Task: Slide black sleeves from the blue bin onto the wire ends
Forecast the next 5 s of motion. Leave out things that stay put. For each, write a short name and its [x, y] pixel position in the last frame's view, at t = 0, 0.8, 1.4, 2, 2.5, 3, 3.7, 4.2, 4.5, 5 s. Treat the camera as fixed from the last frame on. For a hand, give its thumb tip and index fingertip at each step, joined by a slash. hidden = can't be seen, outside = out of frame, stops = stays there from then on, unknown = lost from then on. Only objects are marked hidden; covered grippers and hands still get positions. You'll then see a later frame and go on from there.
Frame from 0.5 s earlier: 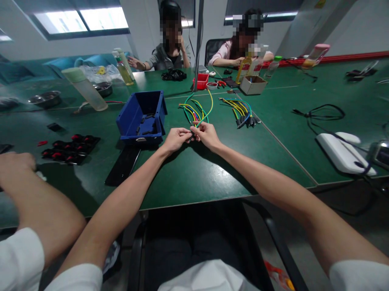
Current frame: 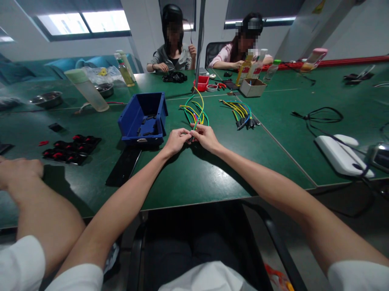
yellow and green wire with black sleeve: [200, 116] [212, 110] [229, 107] [242, 106] [242, 105] [240, 107] [238, 106] hidden hidden hidden
left hand: [193, 135]/[192, 137] [192, 134]/[192, 135] [191, 134]/[191, 136] [191, 134]/[191, 136] [190, 135]/[191, 137] [191, 136]/[192, 138] [186, 146]/[187, 146] [147, 165]/[145, 159] [149, 166]/[150, 161] [168, 157]/[171, 157]
right hand: [191, 132]/[189, 126] [200, 125]/[205, 115] [216, 122]/[219, 115] [231, 123]/[232, 124] [237, 122]/[239, 122] [237, 122]/[240, 122] [233, 117]/[236, 118] [216, 122]/[217, 124] [218, 121]/[218, 123] [215, 124]/[215, 126]

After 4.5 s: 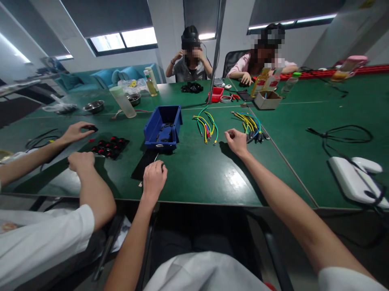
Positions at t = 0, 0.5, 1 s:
left hand: [164, 167]/[165, 163] [180, 161]/[181, 162] [184, 150]/[181, 159]

